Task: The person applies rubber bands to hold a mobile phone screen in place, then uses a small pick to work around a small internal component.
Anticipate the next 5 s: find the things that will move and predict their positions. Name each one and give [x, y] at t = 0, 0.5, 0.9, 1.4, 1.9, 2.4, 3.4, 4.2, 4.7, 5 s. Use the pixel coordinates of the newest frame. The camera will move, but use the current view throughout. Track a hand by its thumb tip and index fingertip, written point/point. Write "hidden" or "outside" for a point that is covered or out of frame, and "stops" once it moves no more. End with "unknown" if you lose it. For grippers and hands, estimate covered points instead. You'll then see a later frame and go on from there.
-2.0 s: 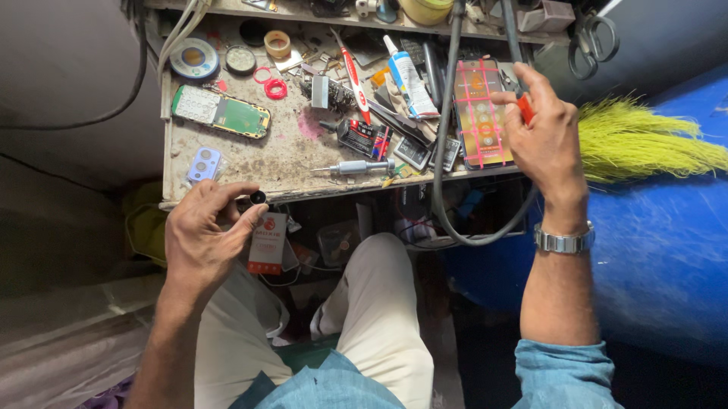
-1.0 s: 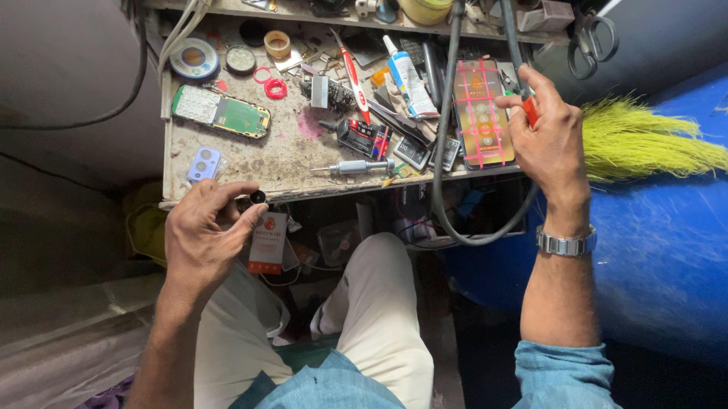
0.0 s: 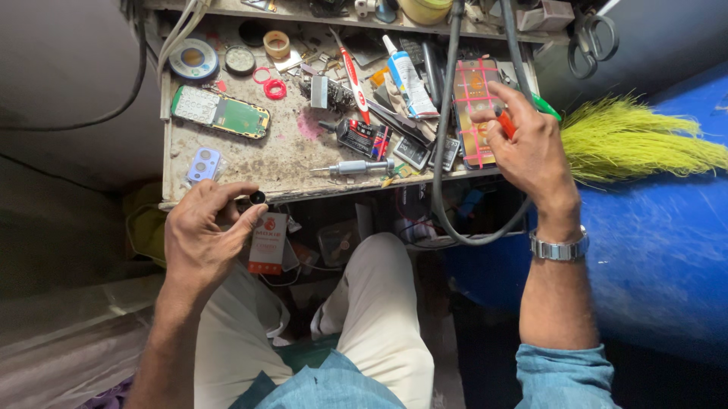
orange utility knife: [507, 124] [520, 121] [516, 124] [537, 121] [512, 117] [516, 111] [535, 111] [532, 114] stops
right hand: [496, 122]/[494, 83] [502, 116]/[507, 78] [500, 119]/[503, 81] [521, 114]/[526, 77] [495, 112]/[497, 74] [500, 106]/[506, 68] [522, 103]/[525, 67] [517, 107]/[522, 69] [520, 107]/[523, 71] [513, 108]/[518, 73]

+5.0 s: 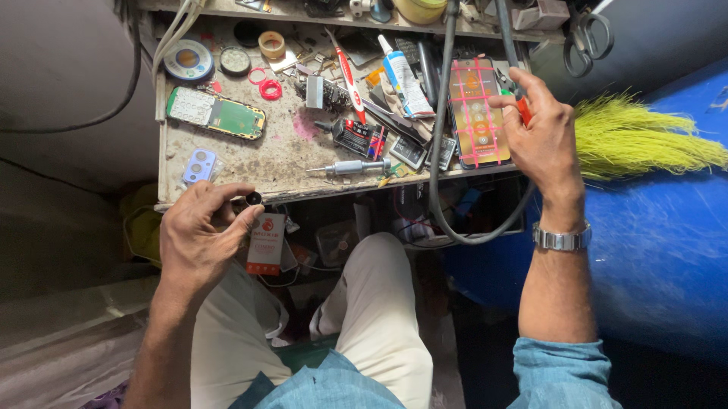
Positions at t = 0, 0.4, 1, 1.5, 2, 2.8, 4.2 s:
orange utility knife: [523, 111] [527, 111] [526, 117] [532, 115] [532, 139] [528, 131] [524, 117]
right hand: [508, 105]/[513, 69] [512, 104]/[516, 68] [510, 109]/[513, 71] [518, 109]/[519, 71] [519, 133]/[520, 95] [513, 124]/[514, 85] [511, 110]/[511, 71]

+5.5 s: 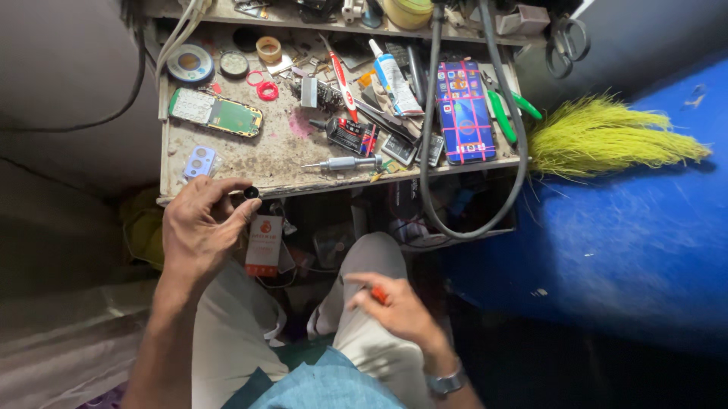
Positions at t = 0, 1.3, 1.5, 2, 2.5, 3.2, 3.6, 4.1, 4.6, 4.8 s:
orange utility knife: [380, 295] [330, 221] [316, 226] [306, 229] [301, 231] [306, 227] [304, 228] [301, 231] [285, 245] [280, 250]
right hand: [359, 299]/[348, 280] [323, 215]/[317, 195] [304, 218]/[296, 199] [289, 220]/[286, 200] [285, 222]/[281, 201] [289, 215]/[281, 195] [287, 218]/[282, 198] [284, 220]/[279, 200] [271, 230]/[264, 207] [267, 234]/[261, 210]

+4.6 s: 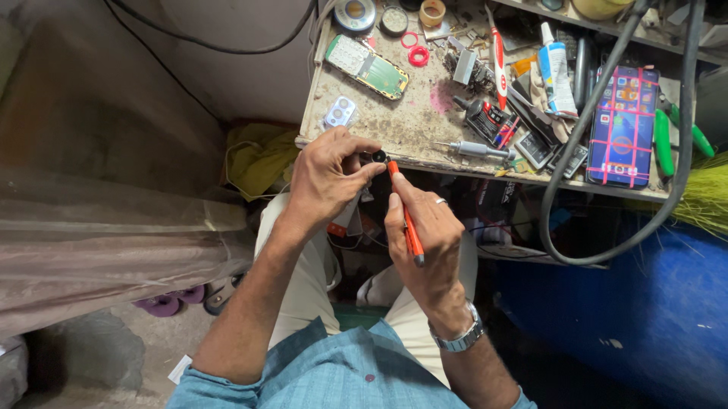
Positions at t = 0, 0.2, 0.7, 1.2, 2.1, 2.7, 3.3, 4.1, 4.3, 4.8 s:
orange utility knife: [407, 216] [401, 219] [398, 220] [410, 216] [399, 216] [459, 207] [466, 281] [461, 327] [460, 318] [505, 311]
small black camera lens ring: [379, 157] [379, 157] [379, 156] [379, 158] [380, 159] [380, 185] [381, 210] [357, 237] [365, 244] [364, 220]
left hand: [384, 172]/[375, 148] [384, 172]/[375, 148] [384, 172]/[375, 147] [382, 173]/[376, 146] [384, 174]/[375, 149] [380, 164]/[376, 151] [369, 205]/[377, 213] [353, 239]/[362, 240] [358, 244]/[364, 238] [357, 223]/[365, 211]
right hand: [396, 196]/[399, 172] [392, 199]/[396, 174] [389, 200]/[394, 175] [399, 198]/[400, 174] [390, 200]/[394, 172] [448, 195]/[442, 175] [456, 261]/[435, 262] [446, 306]/[433, 304] [442, 304]/[430, 301] [479, 298]/[471, 294]

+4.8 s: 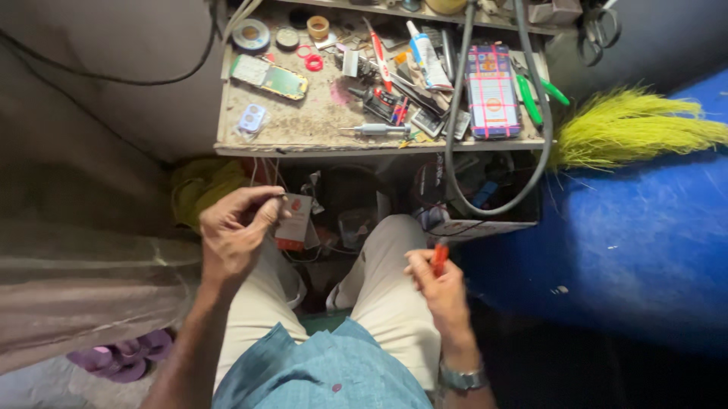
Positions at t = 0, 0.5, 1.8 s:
orange utility knife: [439, 261] [542, 125] [555, 104]
left hand: [276, 201]/[282, 190] [279, 148]/[279, 136] [293, 174]/[292, 166]
right hand: [414, 255]/[409, 255] [529, 118]/[528, 99] [538, 97]/[543, 75]

